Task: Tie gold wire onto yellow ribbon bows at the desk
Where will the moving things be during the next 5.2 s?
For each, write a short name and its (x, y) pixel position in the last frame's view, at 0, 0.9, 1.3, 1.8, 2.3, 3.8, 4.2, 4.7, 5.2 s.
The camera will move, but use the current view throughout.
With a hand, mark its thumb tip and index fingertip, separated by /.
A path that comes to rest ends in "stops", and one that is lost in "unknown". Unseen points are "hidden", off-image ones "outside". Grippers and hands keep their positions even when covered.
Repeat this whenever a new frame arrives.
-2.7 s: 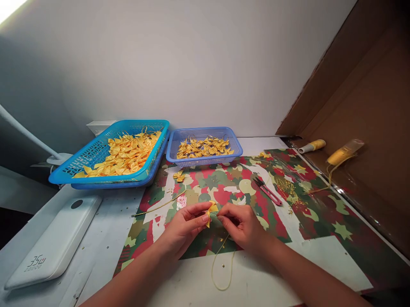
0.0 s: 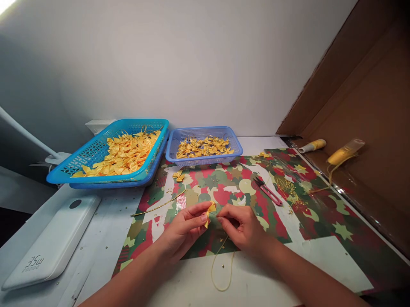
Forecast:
right hand: (221, 220)/(223, 228) (223, 219)/(224, 228) (222, 220)/(222, 228) (221, 220)/(221, 229) (217, 216)/(212, 222) (212, 217)/(214, 228) stops

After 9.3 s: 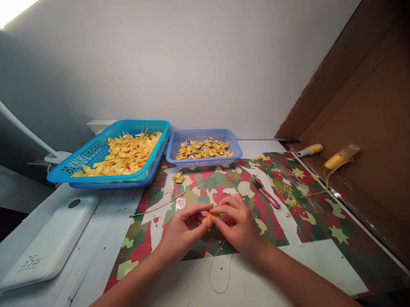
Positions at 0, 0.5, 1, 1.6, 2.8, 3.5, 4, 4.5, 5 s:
yellow ribbon bow: (208, 219) (210, 216) (204, 212) (201, 207) (201, 207) (201, 207) (201, 207) (201, 207) hidden
thin gold wire: (220, 260) (220, 262) (274, 197) (245, 227) (222, 209) (223, 208) (223, 213) (219, 226) hidden
left hand: (214, 221)/(215, 208) (211, 220)/(214, 209) (200, 216)/(209, 205) (174, 200)/(174, 201) (114, 159)/(118, 159) (138, 163)/(136, 162) (122, 156)/(121, 146) (203, 216)/(209, 201) (203, 209)/(207, 207)
right hand: (215, 216)/(209, 215) (236, 201)/(234, 207) (406, 175)/(398, 177) (299, 182)/(291, 186) (234, 192)/(231, 194) (234, 192)/(230, 193) (235, 193)/(230, 193) (226, 210)/(221, 207) (213, 222)/(212, 224)

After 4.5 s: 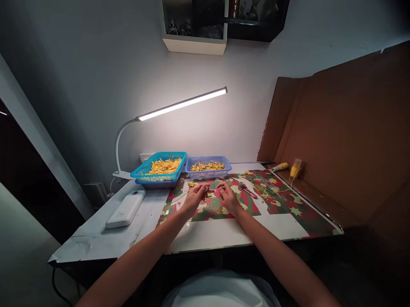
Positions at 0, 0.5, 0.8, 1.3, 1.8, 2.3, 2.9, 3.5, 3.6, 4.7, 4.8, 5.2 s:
left hand: (207, 185)/(210, 186) (207, 188)/(210, 192) (208, 190)/(209, 192) (213, 195)/(212, 195) (212, 194)/(212, 195) (204, 198)/(201, 199) (213, 196)/(211, 197) (212, 195)/(209, 197) (212, 195)/(209, 197) (213, 197)/(208, 199) (213, 197)/(208, 199) (214, 200)/(211, 202)
right hand: (219, 188)/(217, 189) (213, 197)/(212, 200) (213, 197)/(212, 200) (214, 196)/(213, 199) (211, 195)/(210, 198) (222, 186)/(221, 193) (216, 196)/(222, 202) (217, 196)/(222, 202) (218, 196)/(222, 202) (217, 197)/(222, 203) (217, 197)/(221, 203) (215, 200)/(218, 206)

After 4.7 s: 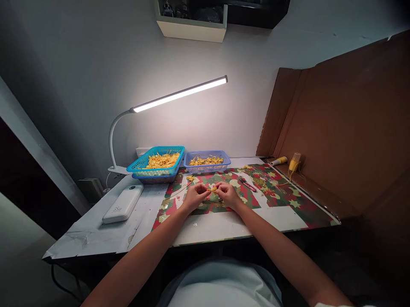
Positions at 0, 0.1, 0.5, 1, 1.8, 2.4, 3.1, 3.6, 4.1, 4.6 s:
thin gold wire: (219, 200) (219, 200) (214, 196) (213, 193) (213, 193) (213, 194) (212, 193) (212, 193) (213, 192) (212, 190)
right hand: (216, 190)/(221, 196) (216, 191)/(221, 197) (215, 194)/(218, 199) (216, 193)/(218, 198) (216, 192)/(219, 198) (216, 193)/(218, 199) (215, 192)/(217, 199) (215, 193)/(215, 198) (214, 190)/(212, 196) (213, 187)/(213, 193)

